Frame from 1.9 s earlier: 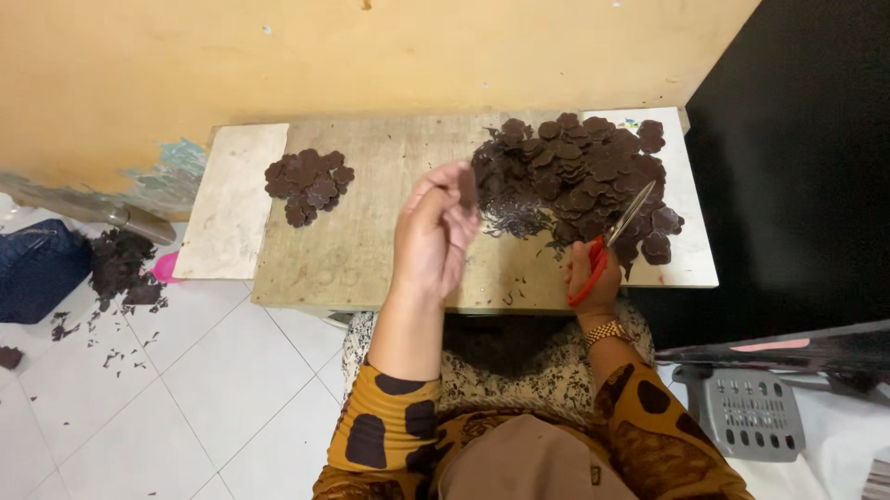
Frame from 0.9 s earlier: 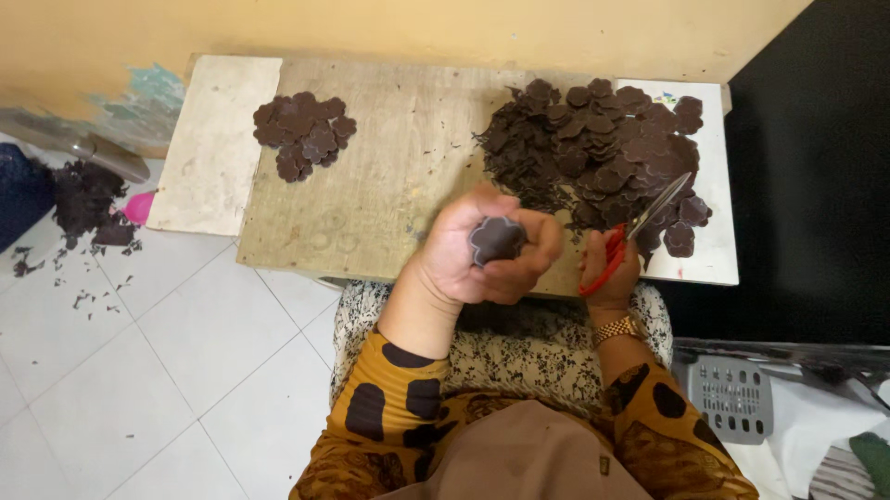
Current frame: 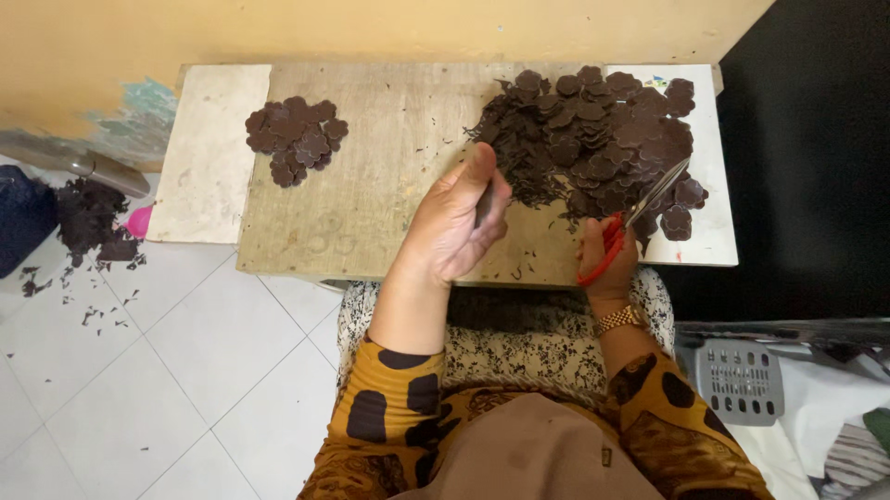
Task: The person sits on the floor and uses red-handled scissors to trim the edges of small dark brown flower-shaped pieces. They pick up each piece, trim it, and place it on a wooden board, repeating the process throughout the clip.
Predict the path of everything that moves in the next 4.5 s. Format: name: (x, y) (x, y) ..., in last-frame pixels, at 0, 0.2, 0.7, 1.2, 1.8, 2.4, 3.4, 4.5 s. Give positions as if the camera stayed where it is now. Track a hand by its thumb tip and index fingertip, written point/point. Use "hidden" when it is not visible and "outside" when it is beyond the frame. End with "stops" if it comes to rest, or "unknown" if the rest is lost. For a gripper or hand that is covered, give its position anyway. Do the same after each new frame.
red-handled scissors: (627, 222) (602, 207) (570, 149) (581, 183) (528, 234) (537, 233) stops
dark brown flower-shaped piece: (484, 203) (514, 181) (478, 181) (481, 168) (485, 165) (500, 173) (519, 173) (495, 176)
left hand: (477, 153)/(496, 199) (502, 167)/(522, 160) (448, 185)/(479, 142) (475, 183)/(479, 164) (491, 172)/(479, 166) (498, 176)/(479, 186) (516, 175)/(496, 189) (498, 177)/(483, 181)
right hand: (587, 213)/(594, 225) (571, 212)/(572, 221) (497, 180)/(530, 178) (525, 216)/(548, 212) (503, 267)/(496, 248) (524, 262)/(509, 250) (536, 252)/(513, 261) (530, 260)/(507, 251)

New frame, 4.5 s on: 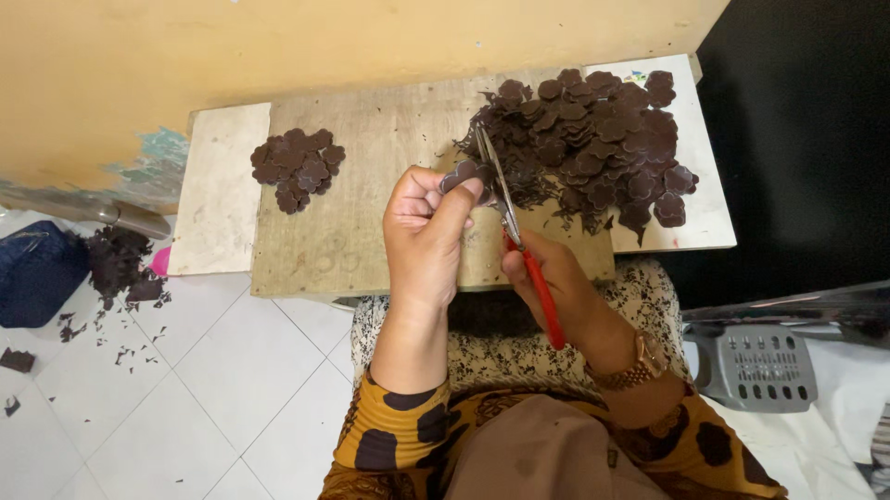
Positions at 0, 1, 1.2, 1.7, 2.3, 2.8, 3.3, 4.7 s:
red-handled scissors: (513, 235) (513, 237) (510, 241) (511, 242) (513, 241) (515, 246) (515, 249) (522, 253)
dark brown flower-shaped piece: (467, 183) (460, 175) (457, 175) (461, 180) (462, 181) (461, 179) (463, 188) (480, 197)
left hand: (470, 184)/(456, 189) (460, 175)/(454, 179) (459, 174)/(450, 175) (467, 184)/(460, 178) (469, 186)/(462, 179) (466, 188)/(452, 169) (471, 198)/(456, 185) (486, 205)/(477, 198)
right hand: (506, 257)/(490, 252) (506, 259)/(489, 258) (502, 263)/(494, 263) (503, 267)/(505, 272) (507, 266)/(507, 273) (509, 268)/(499, 277) (509, 279)/(514, 283) (517, 284)/(515, 275)

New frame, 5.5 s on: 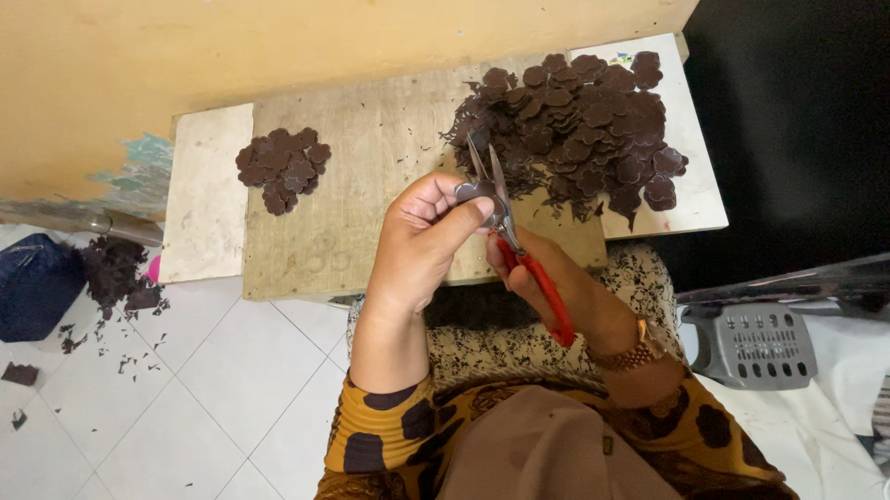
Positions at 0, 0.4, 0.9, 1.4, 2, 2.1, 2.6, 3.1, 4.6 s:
red-handled scissors: (512, 240) (508, 235) (511, 232) (511, 231) (497, 242) (497, 241) (491, 244) (480, 250) (488, 256)
dark brown flower-shaped piece: (478, 204) (475, 200) (478, 195) (463, 195) (447, 197) (449, 195) (438, 197) (428, 193) (433, 199)
left hand: (482, 204)/(479, 200) (482, 200)/(466, 202) (484, 194)/(470, 198) (466, 193)/(467, 171) (454, 195)/(441, 165) (454, 193)/(450, 167) (434, 189)/(431, 177) (433, 198)/(425, 191) (432, 206)/(425, 199)
right hand: (517, 278)/(495, 265) (500, 264)/(492, 252) (501, 260)/(499, 258) (503, 261)/(498, 259) (491, 269)/(491, 273) (493, 270)/(491, 272) (488, 274)/(484, 273) (473, 280)/(476, 274) (475, 281)/(491, 281)

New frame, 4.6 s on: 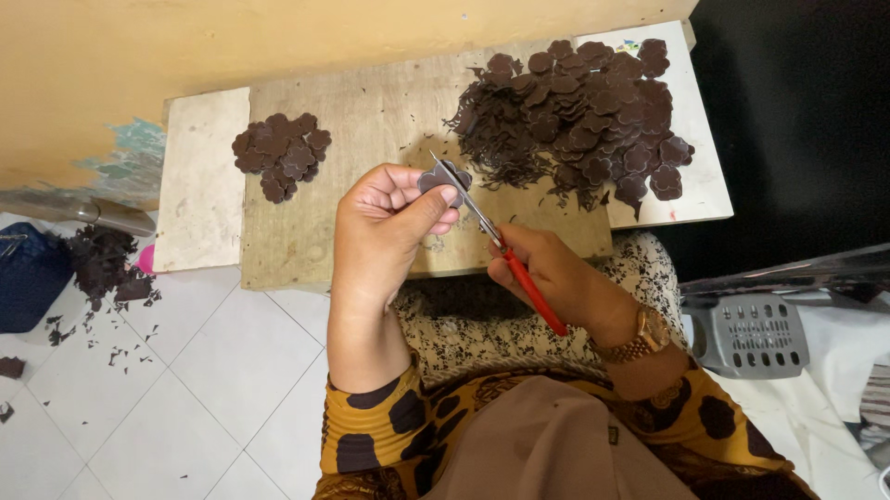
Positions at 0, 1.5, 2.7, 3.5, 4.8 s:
red-handled scissors: (499, 243) (519, 234) (509, 234) stops
dark brown flower-shaped piece: (445, 183) (487, 195) (484, 200) (471, 203) (465, 207)
left hand: (444, 190)/(436, 183) (485, 199)/(477, 191) (479, 194)/(465, 196) (470, 199)/(469, 190) (472, 198)/(475, 199)
right hand: (488, 267)/(502, 269) (523, 268)/(504, 257) (504, 264)/(489, 246) (506, 265)/(503, 262) (514, 273)/(510, 268)

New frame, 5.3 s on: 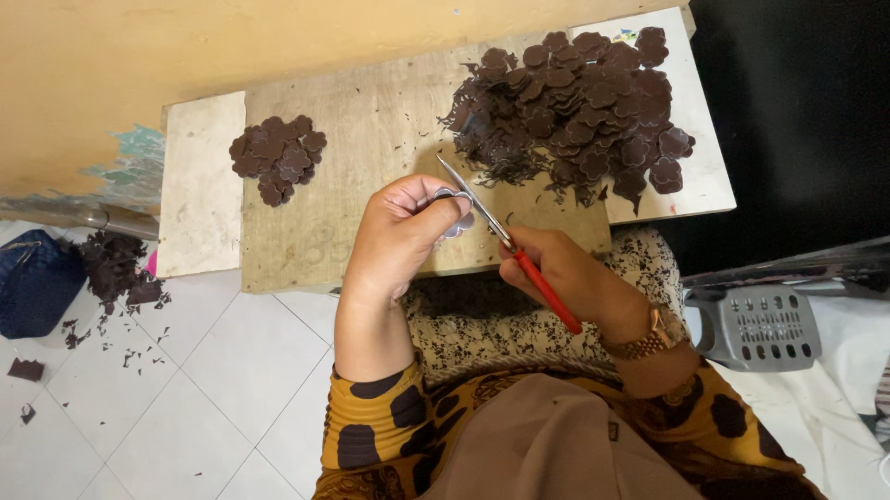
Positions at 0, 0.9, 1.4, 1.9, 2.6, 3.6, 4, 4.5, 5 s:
dark brown flower-shaped piece: (452, 211) (444, 196) (445, 191) (455, 193) (456, 182) (461, 184) (459, 183) (464, 190) (469, 192)
left hand: (460, 202)/(462, 203) (460, 199)/(462, 196) (458, 197)/(454, 190) (467, 197)/(462, 194) (466, 195)/(462, 185) (470, 193)/(461, 190) (467, 194)/(458, 188) (466, 199)/(461, 196) (472, 199)/(463, 198)

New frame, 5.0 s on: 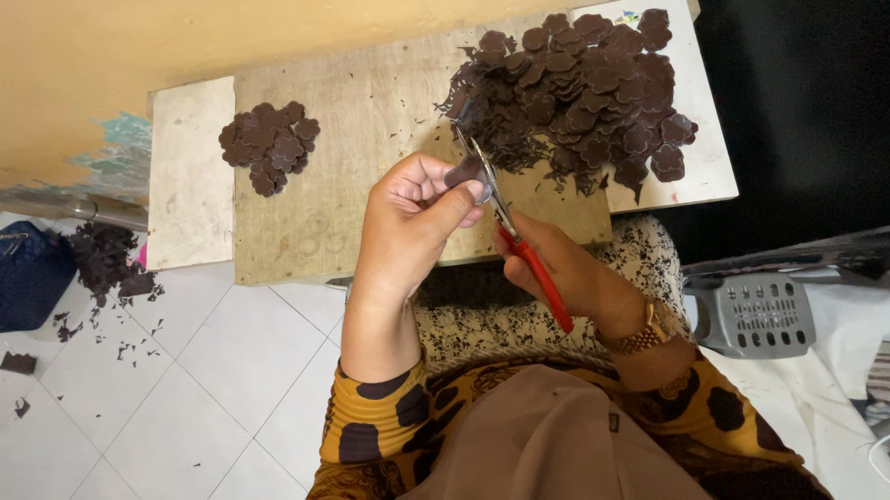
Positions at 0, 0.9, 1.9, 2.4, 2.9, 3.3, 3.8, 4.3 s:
dark brown flower-shaped piece: (469, 179) (485, 185) (476, 193) (471, 195) (458, 191) (456, 190) (462, 194) (462, 200)
left hand: (472, 186)/(463, 186) (487, 192)/(482, 190) (477, 188)/(468, 188) (472, 189)/(467, 187) (458, 184)/(458, 183) (458, 183)/(460, 179) (466, 186)/(466, 187) (466, 191)/(469, 191)
right hand: (510, 269)/(504, 255) (529, 267)/(502, 248) (510, 255)/(502, 250) stops

